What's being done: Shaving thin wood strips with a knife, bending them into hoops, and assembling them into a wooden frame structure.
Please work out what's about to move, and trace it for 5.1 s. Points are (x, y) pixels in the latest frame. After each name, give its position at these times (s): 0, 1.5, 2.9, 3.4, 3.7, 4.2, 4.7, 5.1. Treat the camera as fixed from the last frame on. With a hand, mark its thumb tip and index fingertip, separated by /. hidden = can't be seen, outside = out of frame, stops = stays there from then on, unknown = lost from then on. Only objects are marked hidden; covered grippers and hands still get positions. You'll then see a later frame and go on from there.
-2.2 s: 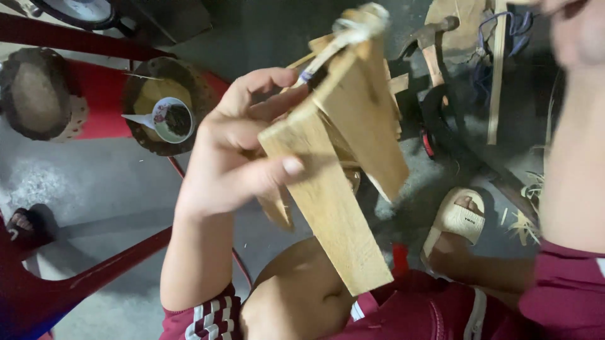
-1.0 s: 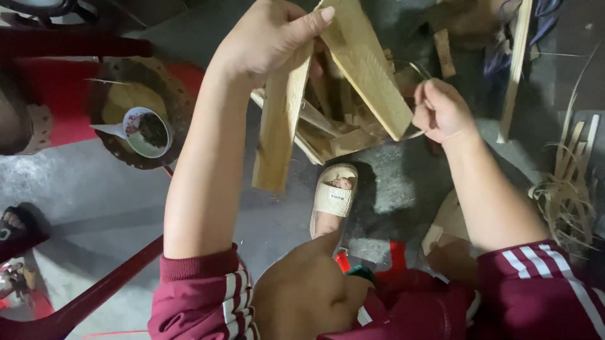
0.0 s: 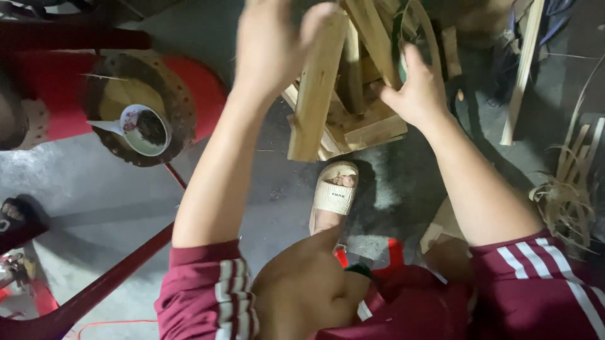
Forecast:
wooden slat frame: (345, 80) (324, 83) (327, 75) (344, 88) (349, 94) (353, 97) (347, 99) (343, 99)
thin bamboo hoop: (420, 47) (399, 56) (414, 5) (440, 36) (457, 72) (474, 107) (467, 114) (467, 114)
right hand: (382, 86)/(401, 53) (376, 86)/(384, 74) (395, 61)/(406, 26) (397, 92)/(413, 66) (454, 70)/(449, 72) (527, 99)/(526, 104) (319, 143)/(335, 131) (320, 154)/(329, 150)

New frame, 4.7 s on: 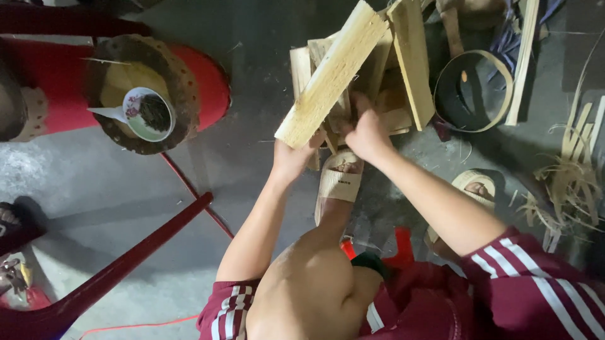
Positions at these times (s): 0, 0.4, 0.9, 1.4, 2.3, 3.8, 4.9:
left hand: (332, 135)/(310, 113) (330, 141)/(318, 118) (319, 143)/(305, 104) (320, 139)/(309, 108) (311, 136)/(297, 108) (334, 135)/(303, 100) (324, 128)/(309, 107)
right hand: (327, 126)/(342, 114) (329, 135)/(338, 131) (357, 82)/(360, 83) (422, 76)/(433, 63) (377, 120)/(389, 105) (349, 127)/(352, 125) unknown

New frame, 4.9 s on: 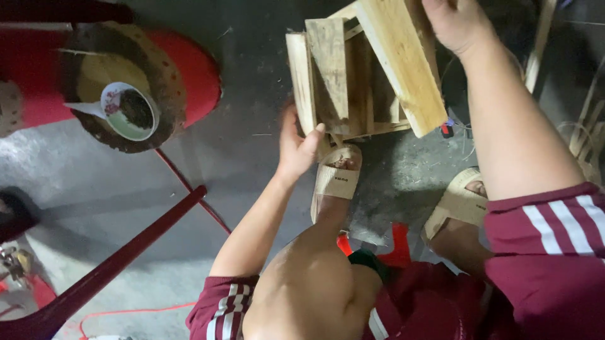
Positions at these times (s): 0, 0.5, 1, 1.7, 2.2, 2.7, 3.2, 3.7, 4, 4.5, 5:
thin bamboo hoop: (487, 86) (487, 86) (487, 86) (487, 86) (487, 86) (487, 86) (487, 86) (487, 86) (487, 86) (486, 89) (542, 83)
left hand: (322, 124)/(306, 101) (332, 116)/(315, 98) (320, 114)/(306, 94) (325, 118)/(312, 93) (325, 119)/(310, 94) (331, 119)/(307, 95) (330, 111)/(295, 87) (324, 124)/(285, 86) (319, 133)/(285, 100) (332, 160)/(327, 152) (338, 151)/(342, 146)

